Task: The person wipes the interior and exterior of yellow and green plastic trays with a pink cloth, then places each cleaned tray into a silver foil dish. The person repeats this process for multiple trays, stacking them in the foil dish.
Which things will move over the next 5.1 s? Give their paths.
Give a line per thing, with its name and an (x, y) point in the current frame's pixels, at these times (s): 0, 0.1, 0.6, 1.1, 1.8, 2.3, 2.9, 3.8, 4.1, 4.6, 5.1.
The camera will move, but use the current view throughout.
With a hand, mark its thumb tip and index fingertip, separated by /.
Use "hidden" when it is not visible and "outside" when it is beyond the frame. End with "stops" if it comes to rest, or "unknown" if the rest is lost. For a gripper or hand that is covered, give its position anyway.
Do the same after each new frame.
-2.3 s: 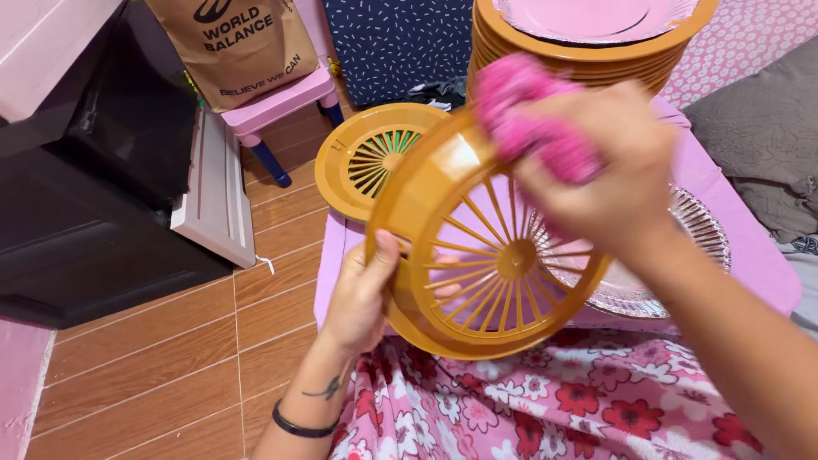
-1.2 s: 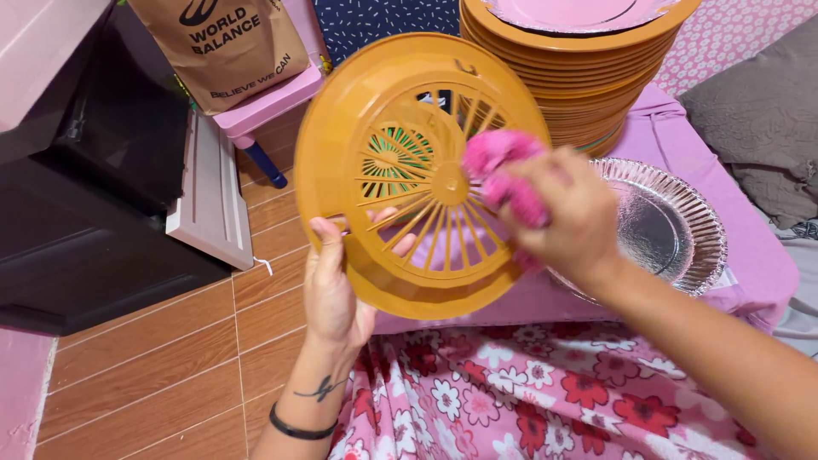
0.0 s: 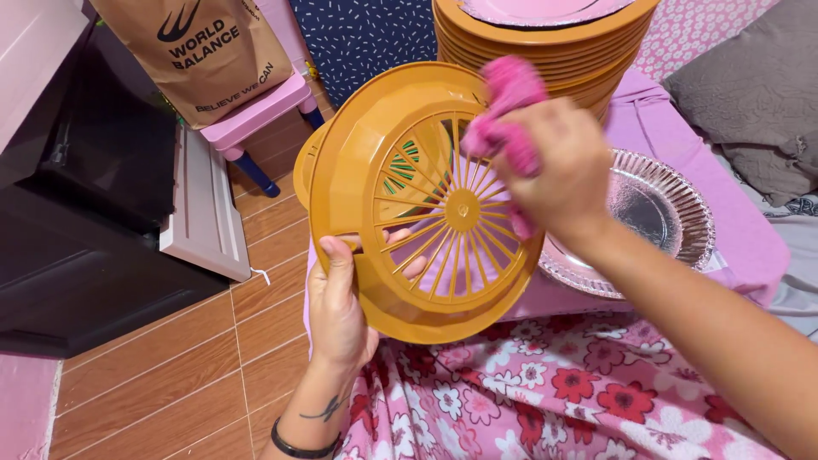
yellow slotted plastic tray: (435, 204) (424, 195) (398, 171) (370, 166) stops
pink cloth: (507, 125) (514, 148) (670, 142) (618, 179) (773, 138) (557, 250) (526, 234) (564, 173) (555, 178) (526, 219) (531, 208)
left hand: (327, 241)/(369, 232) (316, 235)/(365, 227) (378, 253)/(386, 227) (495, 282)/(509, 261) (525, 287)/(526, 285) (526, 283)/(530, 277) (527, 285)/(535, 278) (524, 281)/(528, 274) (521, 286)/(525, 277) (519, 281)/(524, 274) (523, 287)/(526, 280)
right hand: (494, 157)/(492, 129) (500, 163)/(504, 133) (666, 122)/(678, 108) (608, 177)/(615, 146) (676, 149)/(687, 136) (578, 283)/(563, 251) (539, 261)/(526, 239) (559, 202)/(556, 179) (547, 206)/(548, 188) (536, 240)/(522, 218) (537, 223)/(529, 207)

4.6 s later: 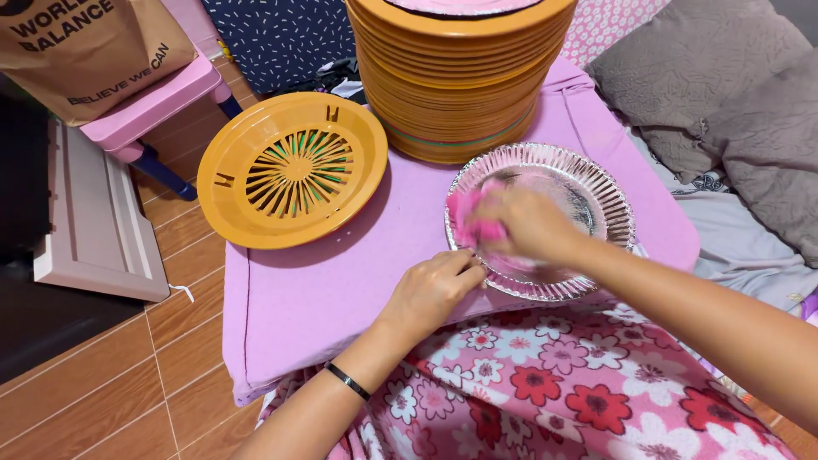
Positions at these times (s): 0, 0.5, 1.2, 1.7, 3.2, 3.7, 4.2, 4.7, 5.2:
yellow slotted plastic tray: (294, 170) (294, 170) (294, 170) (294, 170) (294, 170) (302, 169) (264, 118) (254, 110) (305, 138)
pink cloth: (476, 215) (479, 202) (467, 227) (534, 167) (451, 225) (429, 267) stops
silver foil plate: (541, 221) (541, 221) (541, 221) (541, 221) (541, 221) (541, 221) (544, 211) (550, 208) (632, 143)
left hand: (470, 282)/(475, 274) (474, 288)/(477, 280) (474, 284)/(477, 276) (475, 283)/(477, 277) (369, 221)/(371, 198) (244, 211)/(218, 209) (251, 217)/(218, 201) (241, 220)/(203, 200) (246, 220)/(212, 198)
right hand: (486, 237)/(471, 215) (486, 218)/(478, 201) (475, 248)/(471, 223) (533, 171)/(542, 150) (464, 240)/(457, 201) (570, 184)/(606, 135) (618, 169)/(627, 170) (601, 184)/(631, 172) (654, 139)/(673, 136)

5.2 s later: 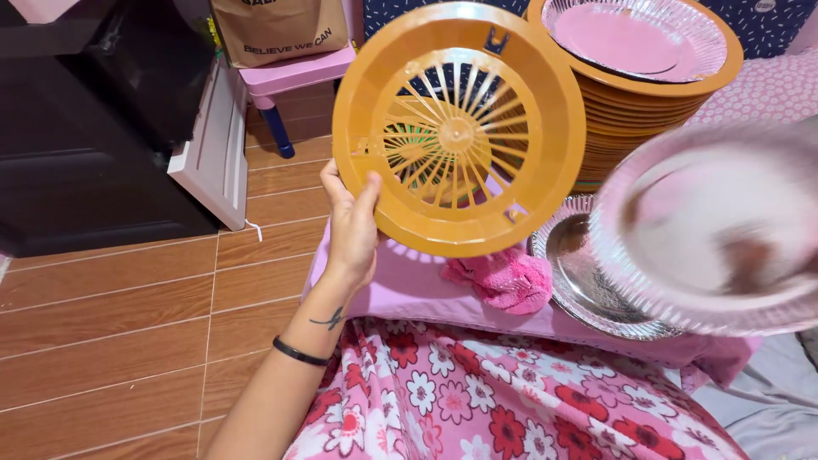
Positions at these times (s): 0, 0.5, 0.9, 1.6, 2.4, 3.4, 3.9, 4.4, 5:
yellow slotted plastic tray: (458, 132) (565, 224) (554, 239) (569, 203) (553, 287) (566, 250) (556, 300) (556, 322) (547, 312)
silver foil plate: (722, 227) (613, 225) (592, 252) (555, 253) (566, 318) (574, 254) (559, 303) (556, 324) (542, 316)
left hand: (373, 181)/(353, 156) (469, 257)/(452, 218) (469, 248)/(447, 223) (455, 236)/(436, 226) (521, 248)/(490, 206) (469, 233)/(448, 203) (562, 216)/(553, 216) (539, 232)/(528, 240) (537, 227)/(524, 238)
right hand: (733, 243)/(752, 246) (715, 207)/(728, 216) (690, 226)/(715, 223) (633, 244)/(651, 240) (582, 259)/(603, 248) (643, 220)/(654, 216) (574, 259)/(580, 246) (557, 279)/(560, 263) (547, 270)/(568, 261)

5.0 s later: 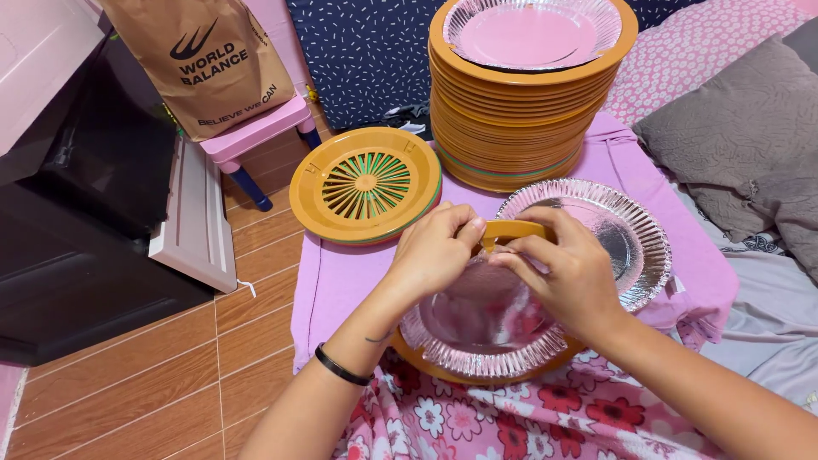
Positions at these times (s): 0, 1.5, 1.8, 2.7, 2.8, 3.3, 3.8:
yellow slotted plastic tray: (491, 304) (519, 239) (604, 18) (553, 51) stops
pink cloth: hidden hidden (462, 273) (451, 226) (453, 232) (555, 230) (600, 372)
silver foil plate: (486, 309) (519, 240) (603, 12) (553, 48) stops
yellow slotted plastic tray: (364, 183) (364, 183) (364, 183) (364, 183) (364, 183) (364, 183) (436, 186)
left hand: (479, 221)/(474, 233) (435, 240)/(417, 206) (345, 225)/(339, 213) (421, 172)/(410, 164) (432, 197)/(421, 187) (385, 241)/(363, 234) (394, 220)/(376, 228)
right hand: (497, 260)/(514, 247) (603, 193)/(614, 195) (702, 43)/(686, 48) (453, 252)/(450, 227) (457, 251)/(456, 228) (559, 250)/(558, 233) (618, 367)/(609, 347)

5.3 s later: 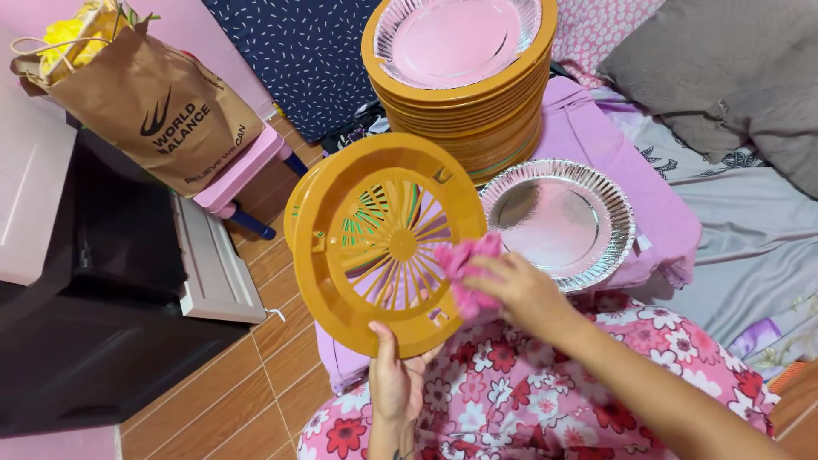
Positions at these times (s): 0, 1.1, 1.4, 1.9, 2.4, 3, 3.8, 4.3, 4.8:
pink cloth: (469, 271) (436, 267) (425, 306) (440, 285) (412, 330) (438, 287) (430, 240) (393, 246) (414, 277)
yellow slotted plastic tray: (394, 244) (342, 264) (328, 262) (339, 263) (341, 259) (313, 275) (334, 286) (360, 298) (392, 298)
left hand: (377, 324)/(405, 297) (375, 334)/(406, 313) (363, 334)/(399, 312) (358, 338)/(387, 321) (372, 325)/(405, 305) (356, 329)/(385, 304) (354, 335)/(390, 308) (382, 339)/(415, 318) (387, 341)/(416, 318)
right hand: (478, 301)/(457, 275) (465, 301)/(438, 266) (448, 333)/(427, 315) (456, 314)/(443, 294) (445, 367)/(411, 336) (466, 317)/(440, 290) (461, 260)/(445, 234) (421, 250)/(414, 228) (437, 294)/(425, 273)

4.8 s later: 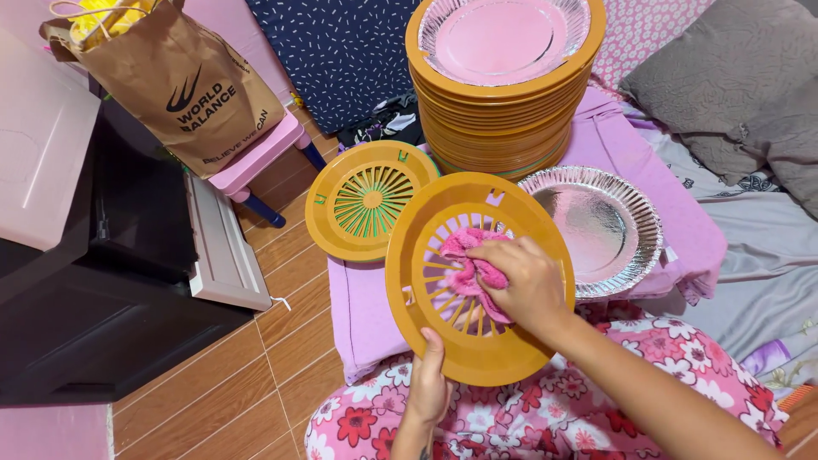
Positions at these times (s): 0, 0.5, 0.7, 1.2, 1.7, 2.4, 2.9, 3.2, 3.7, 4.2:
pink cloth: (476, 266) (445, 324) (498, 277) (454, 226) (481, 303) (568, 218) (417, 251) (425, 226) (407, 260) (427, 330)
yellow slotted plastic tray: (479, 279) (460, 270) (443, 271) (477, 281) (412, 260) (425, 234) (480, 261) (473, 269) (458, 254) (423, 221)
left hand: (419, 332)/(445, 313) (401, 321)/(431, 306) (393, 327)/(422, 305) (421, 326)/(440, 306) (350, 304)/(395, 283) (338, 283)/(354, 267) (395, 280)/(412, 263) (391, 281)/(417, 273) (355, 281)/(384, 258) (333, 285)/(349, 262)
right hand: (477, 288)/(469, 266) (457, 348)/(440, 326) (499, 285)/(495, 268) (459, 224)/(457, 208) (493, 334)/(467, 302) (554, 213)/(560, 197) (419, 283)/(409, 253) (414, 255)/(415, 230) (403, 317)/(385, 291) (435, 365)/(413, 335)

